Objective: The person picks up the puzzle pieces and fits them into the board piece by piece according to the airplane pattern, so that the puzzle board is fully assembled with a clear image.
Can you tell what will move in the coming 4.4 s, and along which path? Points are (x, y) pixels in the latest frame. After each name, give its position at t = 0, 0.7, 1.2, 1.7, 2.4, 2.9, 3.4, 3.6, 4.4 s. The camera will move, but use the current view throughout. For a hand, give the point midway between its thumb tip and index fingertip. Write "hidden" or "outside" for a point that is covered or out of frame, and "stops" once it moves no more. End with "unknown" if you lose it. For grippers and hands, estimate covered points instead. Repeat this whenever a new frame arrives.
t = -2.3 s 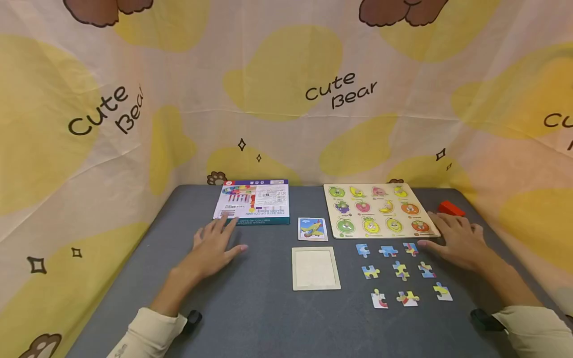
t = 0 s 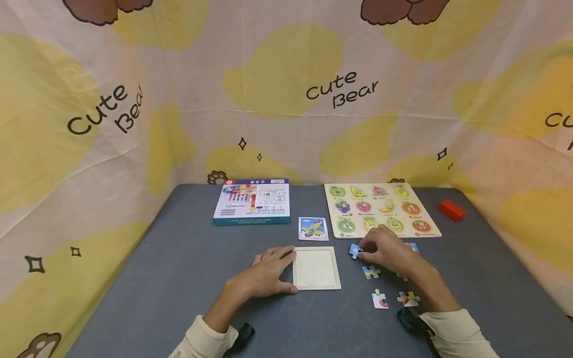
blue sky corner puzzle piece: (355, 251) (320, 253) (303, 256) stops
right hand: (355, 254) (320, 255) (305, 258) (302, 257) (302, 255) (317, 256) (349, 257) (360, 255) (384, 251)

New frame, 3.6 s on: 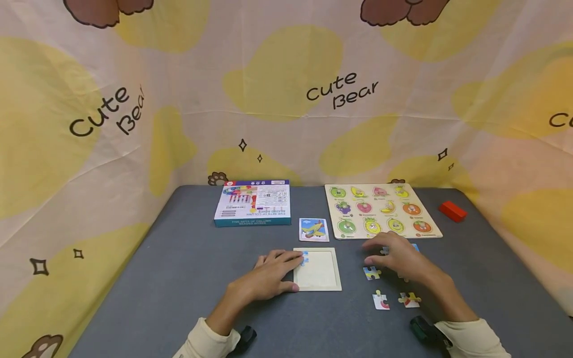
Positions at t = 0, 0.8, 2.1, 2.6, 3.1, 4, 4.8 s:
blue sky edge puzzle piece: (386, 252) (388, 251) (375, 250) (347, 253) (324, 255) (311, 255) (312, 255)
right hand: (361, 255) (385, 252) (374, 255) (346, 257) (323, 256) (312, 257) (312, 257)

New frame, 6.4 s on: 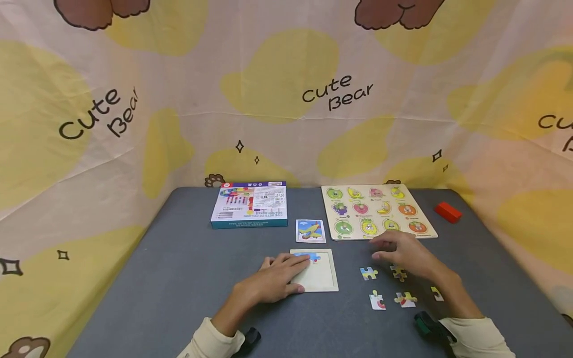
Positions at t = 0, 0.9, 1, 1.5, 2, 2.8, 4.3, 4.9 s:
blue and red airplane tail puzzle piece: hidden (407, 247) (407, 248) (408, 249) (407, 250) (400, 246) (332, 255) (325, 258)
right hand: (368, 252) (402, 248) (403, 249) (409, 251) (406, 255) (399, 252) (333, 259) (324, 260)

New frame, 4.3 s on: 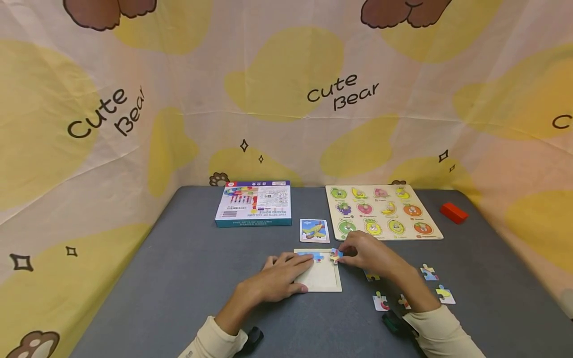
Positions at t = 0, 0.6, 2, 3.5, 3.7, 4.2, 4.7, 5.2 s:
right hand: (336, 259) (328, 261) (323, 260) (324, 260) (324, 260) (327, 259) (358, 272) (370, 279)

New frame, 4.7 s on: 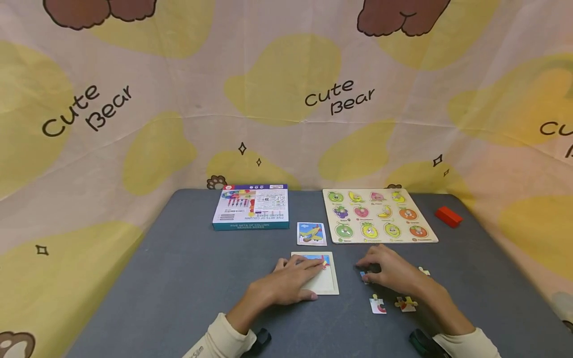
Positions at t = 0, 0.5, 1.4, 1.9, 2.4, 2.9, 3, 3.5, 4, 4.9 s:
blue and yellow edge puzzle piece: (365, 276) (369, 277) (367, 275) (347, 271) (319, 273) (303, 274) stops
left hand: (319, 282) (318, 282) (298, 280) (296, 278) stops
right hand: (355, 274) (367, 281) (367, 281) (347, 276) (320, 276) (304, 275) stops

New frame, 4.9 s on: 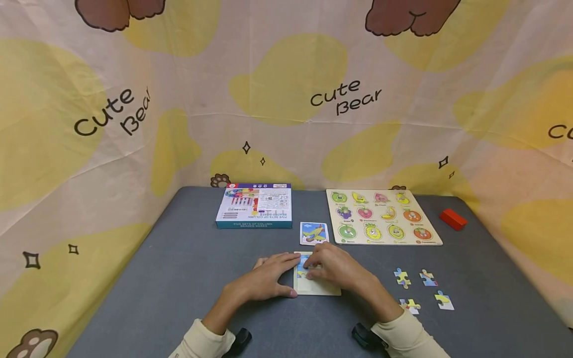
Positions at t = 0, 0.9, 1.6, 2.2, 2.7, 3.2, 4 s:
right hand: (302, 273) (304, 271) (326, 265) (363, 272) (386, 276) (400, 280) (403, 282)

